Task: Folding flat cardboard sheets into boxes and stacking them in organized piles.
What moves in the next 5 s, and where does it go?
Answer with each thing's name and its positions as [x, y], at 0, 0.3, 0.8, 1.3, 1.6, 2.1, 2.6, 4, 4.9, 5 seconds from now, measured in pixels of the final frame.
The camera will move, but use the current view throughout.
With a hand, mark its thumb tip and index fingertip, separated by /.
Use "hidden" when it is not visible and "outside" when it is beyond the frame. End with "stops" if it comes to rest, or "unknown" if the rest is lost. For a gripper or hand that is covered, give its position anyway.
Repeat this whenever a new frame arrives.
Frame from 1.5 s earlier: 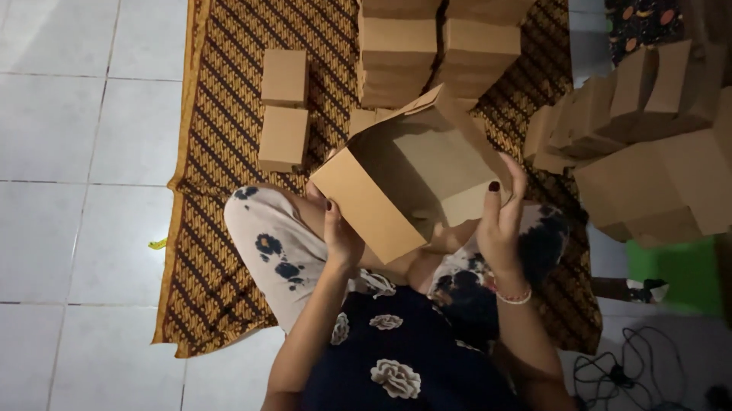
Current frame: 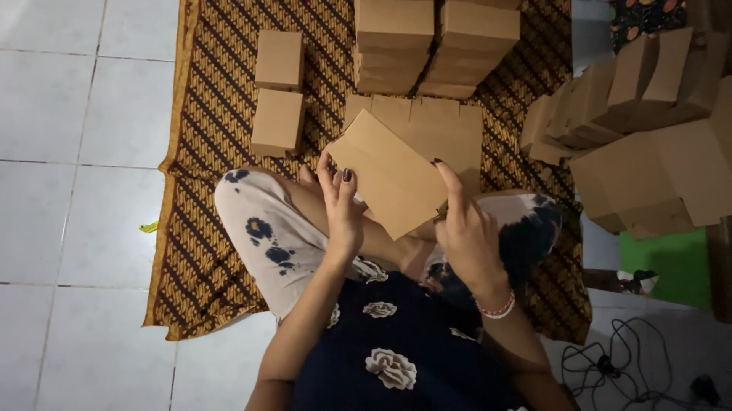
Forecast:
brown cardboard box: [385, 174] [389, 177] [392, 177] [395, 173] [388, 167] [395, 167] [383, 158] [430, 11] stops
left hand: [349, 171]/[328, 149] [352, 174]/[330, 150] [350, 177]/[329, 153] [352, 186]/[332, 167] [354, 184]/[329, 163] [333, 172]/[320, 135] [344, 179]/[326, 133] [325, 174]/[357, 163] stops
right hand: [448, 214]/[439, 163] [448, 221]/[443, 170] [453, 221]/[451, 171] [452, 198]/[454, 164] [426, 207]/[444, 165] [427, 207]/[436, 192] [423, 191]/[442, 153] [469, 22]/[484, 12] [461, 21]/[481, 19] [460, 21]/[481, 20]

